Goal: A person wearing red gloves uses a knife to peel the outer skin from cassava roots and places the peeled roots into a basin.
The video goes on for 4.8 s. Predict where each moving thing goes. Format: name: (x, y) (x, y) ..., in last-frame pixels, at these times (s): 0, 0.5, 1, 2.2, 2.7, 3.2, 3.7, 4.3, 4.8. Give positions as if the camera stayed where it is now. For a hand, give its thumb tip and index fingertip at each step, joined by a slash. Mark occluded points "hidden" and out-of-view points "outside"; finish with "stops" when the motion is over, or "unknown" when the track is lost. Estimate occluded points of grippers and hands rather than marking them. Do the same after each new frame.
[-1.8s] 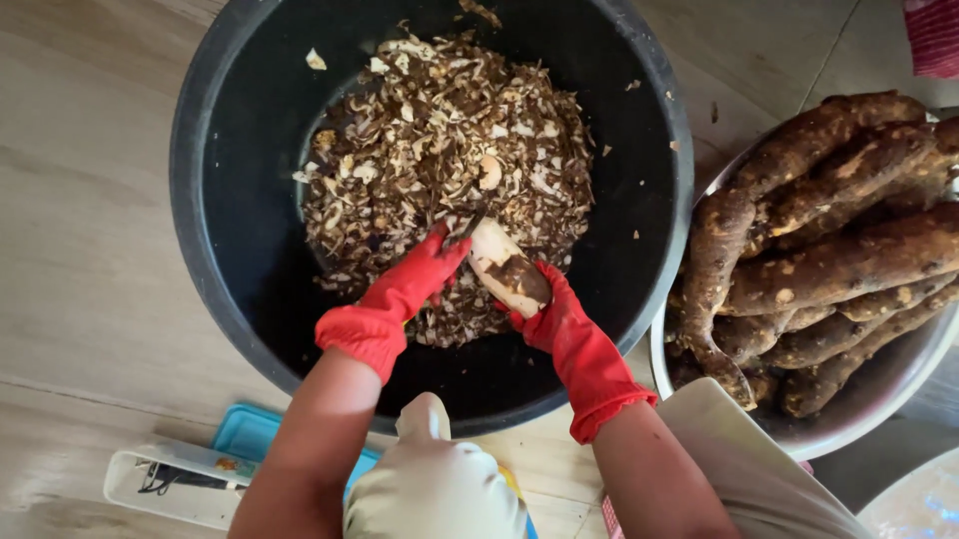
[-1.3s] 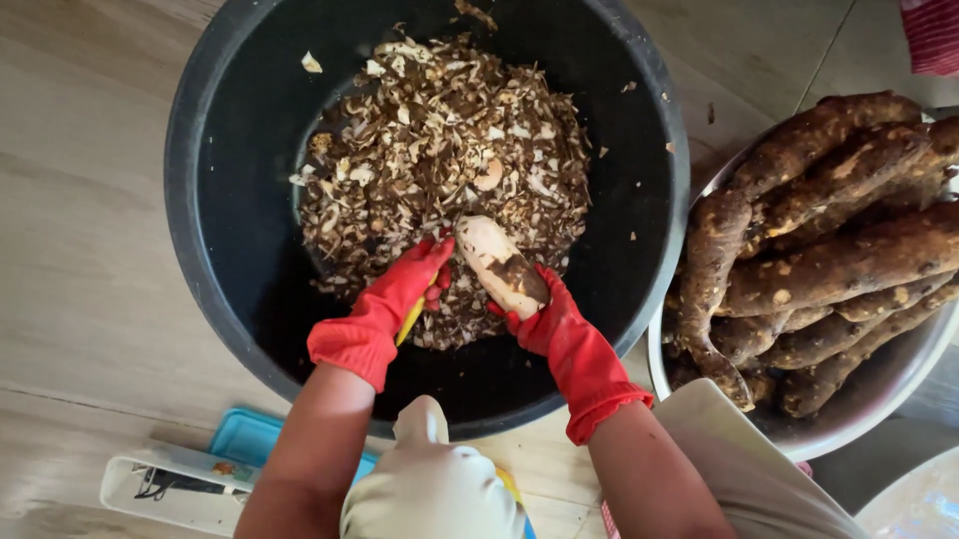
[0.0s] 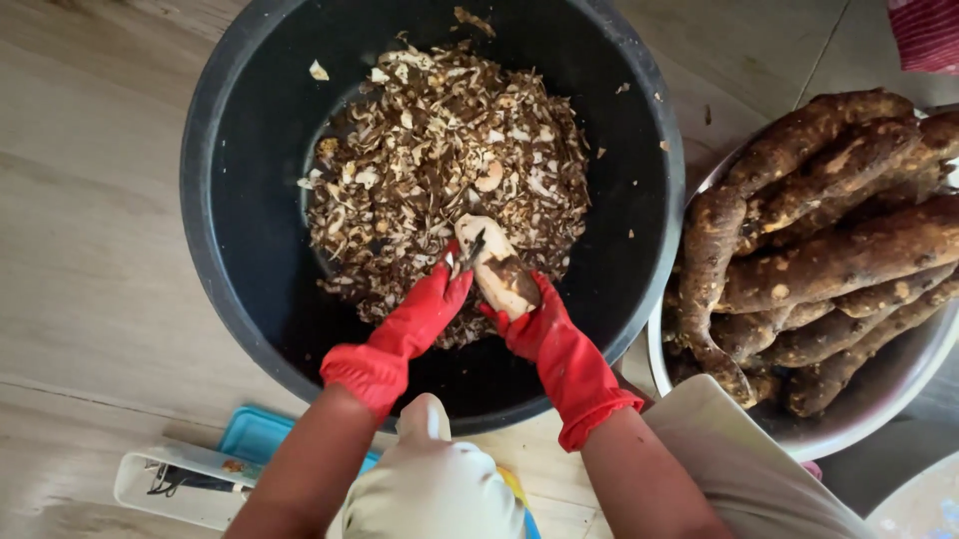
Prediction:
peeled cassava root piece: (496, 266) (482, 266) (498, 247) (483, 294) stops
yellow-handled peeling knife: (462, 260) (438, 287) (450, 239) (446, 266) (452, 269) (459, 270) (466, 271) (454, 279) (451, 264)
left hand: (468, 267)/(457, 267) (454, 240)/(443, 247) (486, 264)/(471, 228) (430, 281)/(433, 282) (431, 288)/(437, 290) (447, 265)/(452, 280) (446, 275)/(447, 285) (432, 298)/(431, 273) (429, 269)/(432, 264)
right hand: (534, 270)/(493, 287) (500, 263)/(482, 285) (460, 287)/(485, 232) (450, 320)/(498, 270) (448, 323)/(500, 271) (472, 278)/(515, 268) (449, 317)/(502, 275) (453, 318)/(502, 278) (464, 314)/(501, 278)

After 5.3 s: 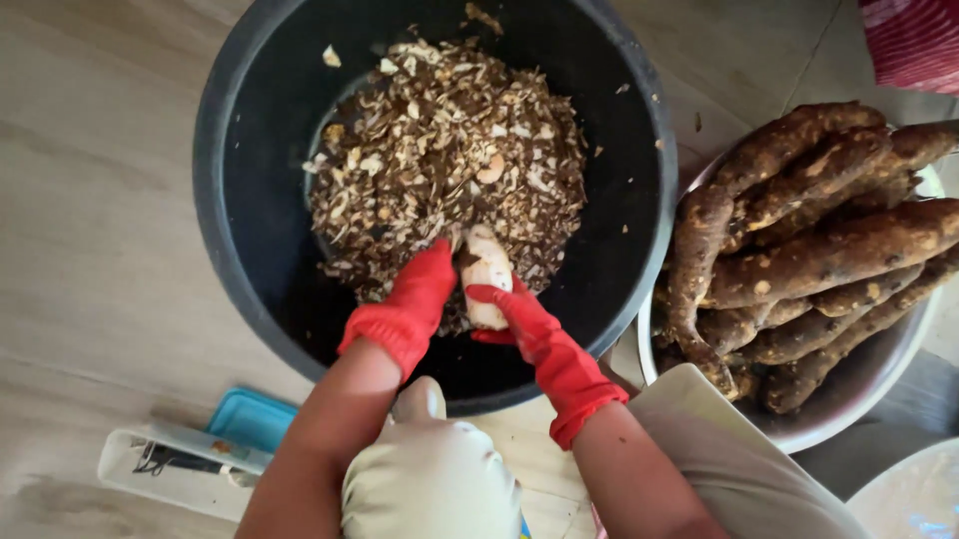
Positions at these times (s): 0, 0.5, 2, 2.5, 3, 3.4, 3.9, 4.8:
yellow-handled peeling knife: (454, 247) (460, 270) (471, 248) (463, 244) (463, 249) (443, 289) (467, 264) (472, 250)
left hand: (443, 257)/(448, 255) (449, 279)/(453, 271) (454, 250)/(457, 264) (451, 252)/(452, 250) (444, 250)/(443, 268) (462, 264)/(457, 257) (451, 279)/(457, 272) (454, 265)/(455, 263)
right hand: (469, 284)/(498, 267) (474, 276)/(498, 272) (502, 248)/(481, 277) (517, 260)/(490, 295) (513, 262)/(490, 288) (454, 283)/(515, 247) (467, 276)/(506, 242) (490, 257)/(501, 256)

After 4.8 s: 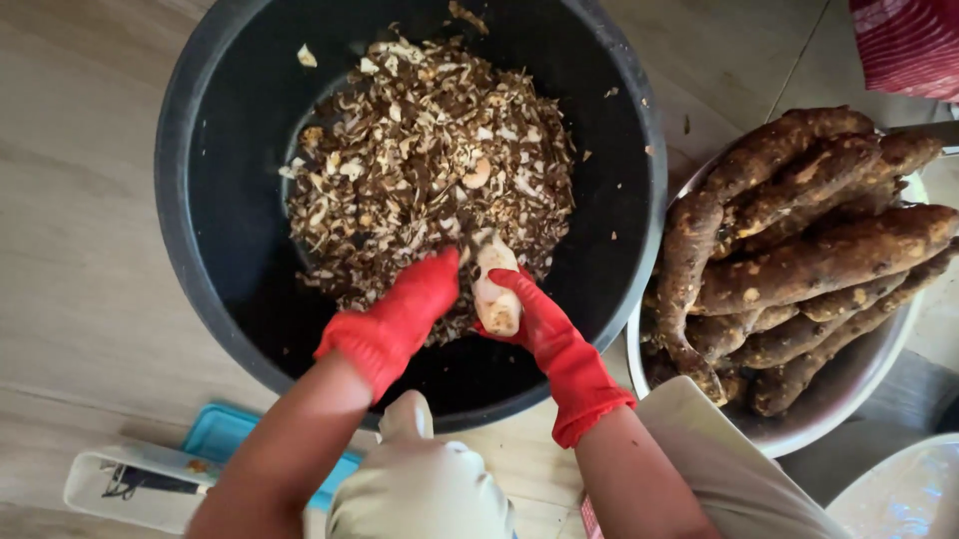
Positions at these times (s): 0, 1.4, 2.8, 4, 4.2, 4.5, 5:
yellow-handled peeling knife: (463, 258) (473, 285) (469, 253) (464, 269) (468, 260) (455, 251) (464, 253)
left hand: (444, 274)/(445, 271) (453, 299)/(459, 300) (454, 257)/(447, 265) (451, 252)/(437, 265) (460, 247)/(439, 270) (436, 260)/(432, 253) (456, 250)/(453, 268)
right hand: (481, 266)/(492, 263) (519, 257)/(496, 275) (512, 260)/(492, 281) (474, 272)/(501, 262) (473, 271)/(500, 261) (499, 260)/(479, 290) (525, 265)/(492, 278)

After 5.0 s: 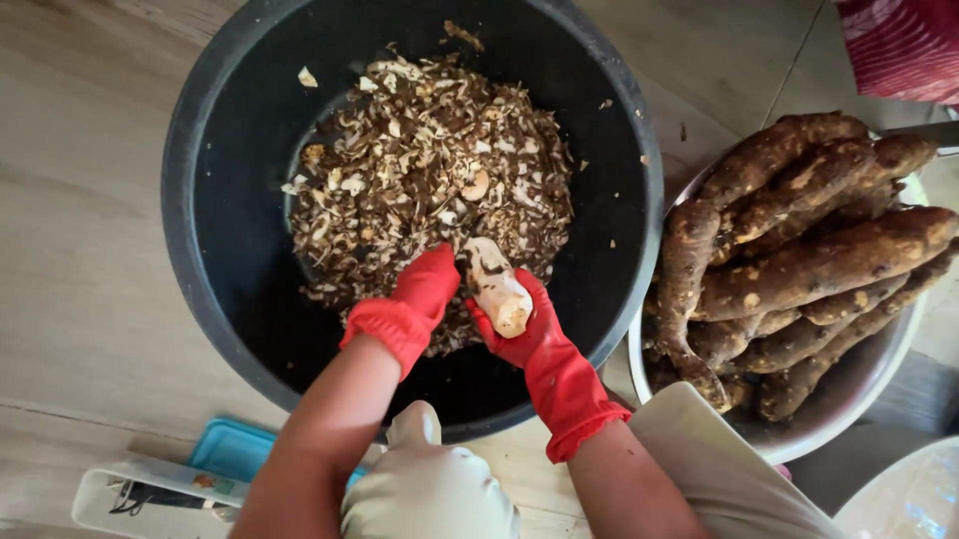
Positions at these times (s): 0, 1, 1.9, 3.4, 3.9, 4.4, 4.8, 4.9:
yellow-handled peeling knife: (458, 259) (459, 257) (466, 280) (474, 259) (475, 282) (472, 266) (478, 242) (472, 242)
left hand: (450, 257)/(448, 274) (456, 281)/(456, 284) (459, 298)/(453, 283) (470, 249)/(434, 273) (463, 276)/(455, 292) (462, 261)/(448, 276) (463, 234)/(454, 261) (461, 248)/(453, 247)
right hand: (520, 271)/(488, 284) (525, 269)/(494, 281) (500, 279)/(519, 261) (490, 285)/(514, 269) (510, 277)/(514, 278) (518, 272)/(507, 283) stops

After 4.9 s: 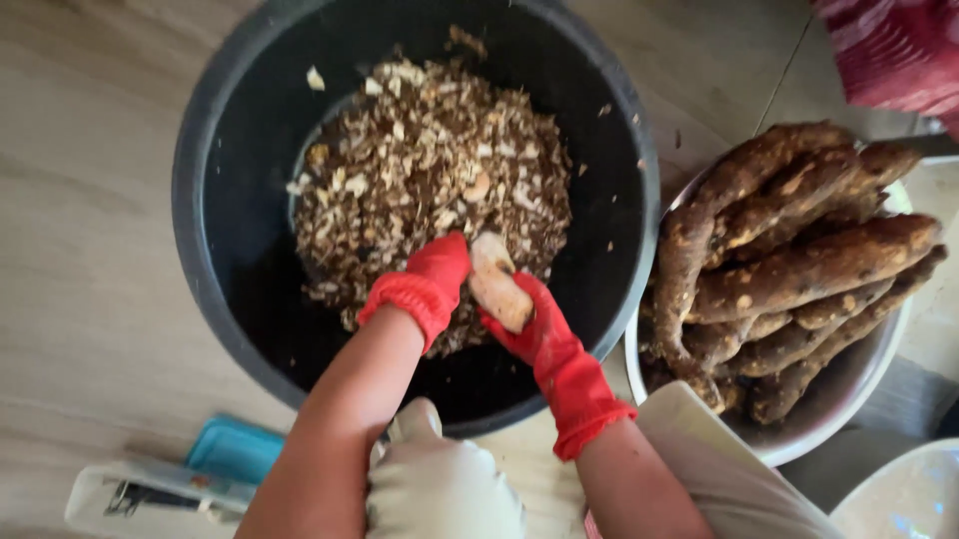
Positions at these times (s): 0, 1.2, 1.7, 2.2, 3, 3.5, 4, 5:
peeled cassava root piece: (498, 281) (495, 268) (585, 313) (641, 362) (732, 296) (755, 278) (741, 285) (786, 299)
yellow-handled peeling knife: (469, 241) (439, 248) (521, 271) (540, 309) (585, 397) (594, 379) (584, 329) (600, 357)
left hand: (458, 246)/(451, 246) (461, 249)/(464, 230) (553, 299)/(560, 241) (616, 328)/(552, 236) (557, 432)/(597, 330) (553, 431)/(581, 317) (534, 381)/(566, 261) (562, 403)/(593, 288)
right hand: (517, 267)/(503, 277) (478, 329)/(499, 254) (547, 339)/(572, 244) (857, 327)/(638, 258) (844, 250)/(673, 219) (817, 267)/(770, 166) (827, 275)/(800, 150) (879, 276)/(866, 150)

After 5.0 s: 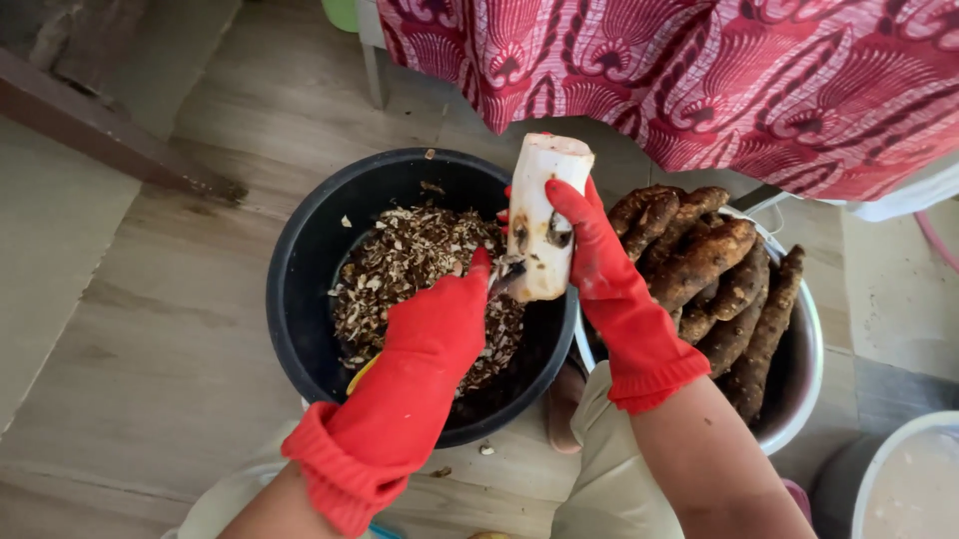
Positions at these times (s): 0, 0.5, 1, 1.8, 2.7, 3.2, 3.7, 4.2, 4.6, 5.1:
peeled cassava root piece: (545, 217) (537, 241) (534, 261) (534, 222) (508, 218) (525, 208) (535, 198) (527, 204) (526, 208) (517, 214)
yellow-handled peeling knife: (491, 284) (490, 284) (476, 284) (469, 344) (470, 223) (491, 264) (504, 235) (474, 226) (486, 248) (478, 223)
left hand: (473, 307)/(481, 253) (476, 301)/(486, 256) (455, 281)/(485, 235) (505, 259)/(505, 280) (459, 237)/(461, 215) (471, 300)/(474, 251) (488, 268)/(482, 220) (475, 252)/(466, 239) (462, 288)/(474, 221) (479, 240)/(472, 220)
right hand: (547, 185)/(550, 156) (530, 196)/(530, 180) (522, 206)/(502, 220) (588, 188)/(521, 186) (549, 182)/(489, 181) (542, 174)/(514, 182) (523, 179)/(547, 164) (531, 177)/(535, 174) (524, 172)/(515, 188) (517, 180)/(504, 192)

